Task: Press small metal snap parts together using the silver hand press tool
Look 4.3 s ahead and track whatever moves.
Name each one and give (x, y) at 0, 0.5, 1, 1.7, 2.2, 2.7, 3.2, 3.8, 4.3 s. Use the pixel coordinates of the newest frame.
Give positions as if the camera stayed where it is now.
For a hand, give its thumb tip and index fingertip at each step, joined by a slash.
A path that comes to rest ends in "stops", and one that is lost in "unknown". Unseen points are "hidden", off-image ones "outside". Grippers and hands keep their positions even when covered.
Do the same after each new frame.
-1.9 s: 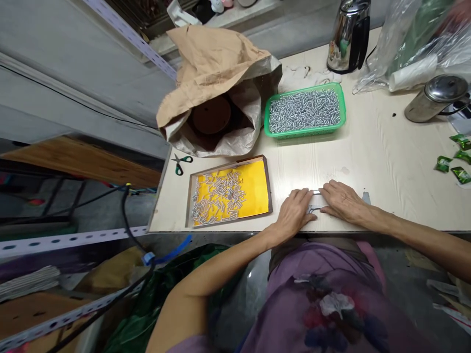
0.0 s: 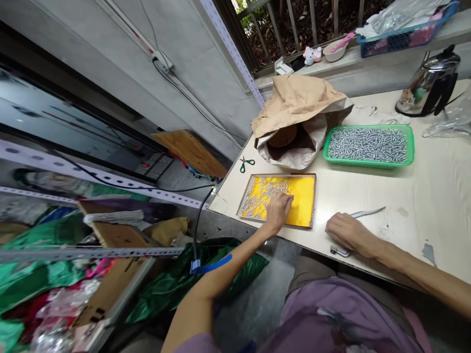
silver hand press tool: (352, 230) (350, 233) (348, 230) (349, 232) (348, 233) (349, 234) (368, 238) (370, 235) (350, 226)
small metal snap part: hidden hidden (311, 208) (336, 242) (337, 242) hidden hidden hidden (338, 237)
left hand: (291, 199)/(293, 199) (289, 182)/(286, 184) (310, 205)/(309, 209) (343, 246)/(330, 249) (347, 249)/(330, 249) (344, 243)/(339, 239) (365, 246)/(372, 228) (370, 241)/(373, 228) (384, 268)/(388, 245)
right hand: (330, 227)/(328, 233) (374, 152)/(369, 150) (368, 239)/(363, 239) (374, 249)/(368, 252) (362, 248)/(361, 210) (369, 241)/(360, 222) (376, 245)/(372, 228) (377, 241)/(375, 229) (372, 204)/(369, 206)

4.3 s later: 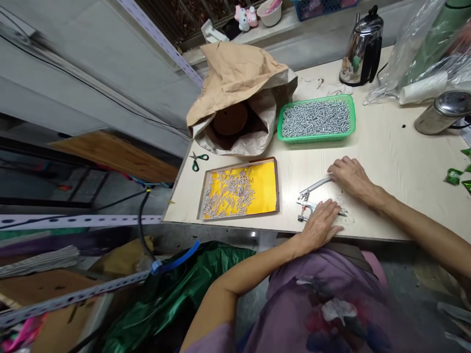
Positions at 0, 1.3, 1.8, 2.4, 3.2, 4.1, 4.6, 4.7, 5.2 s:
silver hand press tool: (311, 199) (308, 201) (312, 200) (312, 200) (311, 200) (325, 199) (327, 203) (328, 203) (310, 202)
left hand: (342, 227)/(343, 207) (240, 175)/(245, 178) (304, 209)/(301, 212) (303, 212)/(299, 216) (302, 213)/(300, 218) (324, 206)/(327, 190) (329, 207)/(325, 202) (329, 205)/(323, 203) (344, 232)/(343, 210)
right hand: (327, 175)/(326, 176) (321, 187)/(316, 186) (329, 208)/(326, 211) (326, 211)/(326, 202) (325, 211)/(321, 190) (331, 206)/(327, 191) (336, 201)/(333, 203) (334, 201)/(333, 206) (333, 183)/(332, 182)

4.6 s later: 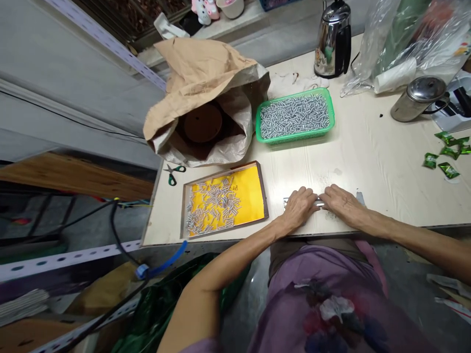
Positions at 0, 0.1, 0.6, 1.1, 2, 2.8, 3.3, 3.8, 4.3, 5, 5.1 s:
silver hand press tool: (317, 201) (318, 201) (300, 202) (301, 194) (295, 204) (300, 203) (300, 204) (300, 204) (317, 200) (315, 200) (304, 202)
left hand: (319, 206)/(315, 201) (319, 203)/(313, 202) (336, 229)/(333, 206) (329, 255)/(330, 244) (235, 181)/(240, 181) (293, 218)/(289, 224) (295, 219)/(289, 224) (293, 219)/(288, 227) (316, 211)/(318, 188) (320, 210)/(321, 198) (326, 222)/(330, 208)
right hand: (326, 199)/(323, 201) (324, 199)/(323, 204) (321, 181)/(320, 180) (290, 216)/(297, 220) (299, 148)/(295, 144) (331, 210)/(317, 211) (318, 213)/(310, 186) (319, 209)/(315, 188) (324, 211)/(317, 190) (324, 201)/(319, 192) (325, 188)/(323, 186)

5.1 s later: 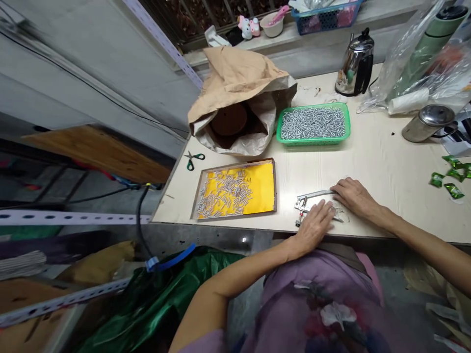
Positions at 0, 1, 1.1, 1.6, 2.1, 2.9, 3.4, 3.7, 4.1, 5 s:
silver hand press tool: (311, 203) (303, 203) (300, 202) (301, 206) (304, 205) (308, 203) (308, 203) (307, 202) (308, 202) (323, 201)
small metal snap part: hidden hidden hidden hidden (292, 213) (296, 213) (301, 215) (301, 216) (301, 216) hidden
left hand: (330, 224)/(335, 212) (243, 175)/(244, 178) (244, 174)/(245, 178) (240, 173)/(244, 175) (289, 214)/(290, 216) (292, 215)/(294, 219) (305, 213)/(299, 219) (303, 216)/(300, 222) (301, 217)/(300, 221) (323, 210)/(323, 194)
right hand: (333, 192)/(331, 191) (293, 210)/(293, 219) (290, 210)/(288, 217) (321, 121)/(317, 127) (325, 216)/(320, 216) (338, 207)/(327, 210) (337, 207)/(328, 210) (335, 207)/(328, 211) (327, 211)/(323, 195) (329, 206)/(325, 193)

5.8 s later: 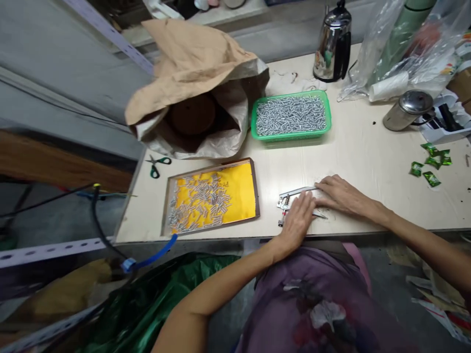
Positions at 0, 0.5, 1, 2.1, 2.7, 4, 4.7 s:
silver hand press tool: (302, 199) (293, 201) (287, 203) (284, 205) (284, 205) (293, 203) (293, 202)
small metal snap part: hidden hidden hidden (226, 194) (217, 200) (283, 214) (284, 214)
left hand: (313, 214)/(316, 198) (330, 241)/(330, 225) (206, 194)/(212, 192) (232, 196)/(230, 195) (218, 199)/(214, 200) (285, 215)/(281, 221) (288, 217)/(282, 221)
right hand: (315, 201)/(312, 189) (286, 207)/(287, 211) (278, 205)/(279, 216) (216, 192)/(222, 193) (220, 194)/(217, 198) (317, 210)/(311, 215) (318, 207)/(311, 211)

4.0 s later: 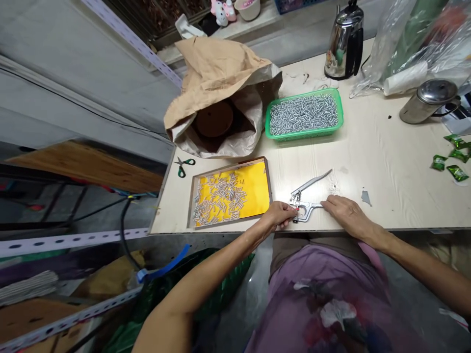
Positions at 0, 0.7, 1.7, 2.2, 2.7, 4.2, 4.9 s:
silver hand press tool: (306, 199) (306, 198) (312, 197) (325, 198) (325, 199) (303, 201) (303, 201)
left hand: (299, 211)/(295, 216) (301, 213)/(296, 217) (312, 209)/(309, 193) (325, 206)/(322, 193) (329, 199)/(320, 200) (262, 176)/(267, 177) (263, 168)/(266, 172)
right hand: (330, 206)/(324, 211) (332, 203)/(324, 208) (324, 203)/(320, 190) (332, 203)/(329, 194) (327, 198)/(331, 201) (300, 78)/(297, 82) (316, 158)/(311, 158)

